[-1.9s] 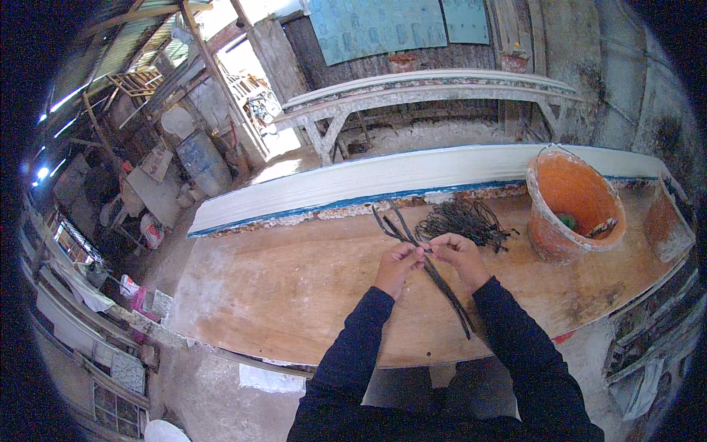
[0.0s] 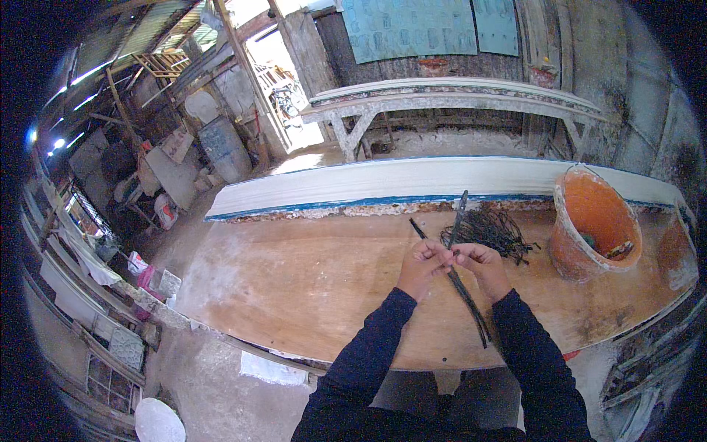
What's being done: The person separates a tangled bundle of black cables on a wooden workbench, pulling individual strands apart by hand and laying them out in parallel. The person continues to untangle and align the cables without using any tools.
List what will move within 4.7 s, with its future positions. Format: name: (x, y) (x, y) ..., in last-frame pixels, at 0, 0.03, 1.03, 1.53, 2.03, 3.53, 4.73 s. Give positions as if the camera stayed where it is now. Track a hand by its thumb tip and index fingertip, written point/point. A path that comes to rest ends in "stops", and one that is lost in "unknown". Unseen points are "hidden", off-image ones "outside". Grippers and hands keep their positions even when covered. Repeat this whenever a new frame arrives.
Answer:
short black cable strand: (452, 241) (452, 241) (452, 246) (449, 256) (452, 255) (457, 261) (455, 261)

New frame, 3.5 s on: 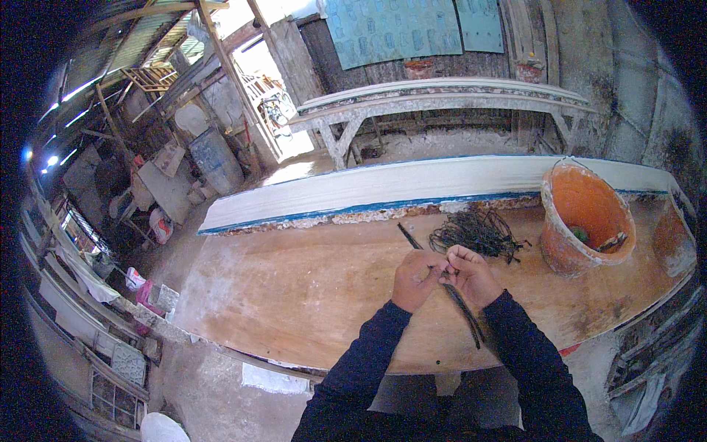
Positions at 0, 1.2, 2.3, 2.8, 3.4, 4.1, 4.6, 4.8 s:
left hand: (440, 266)/(441, 263) (443, 266)/(442, 264) (437, 263)/(437, 258) (437, 265)/(437, 256) (440, 269)/(439, 262) (438, 271)/(437, 270) (435, 260)/(431, 263) (427, 256)/(427, 257)

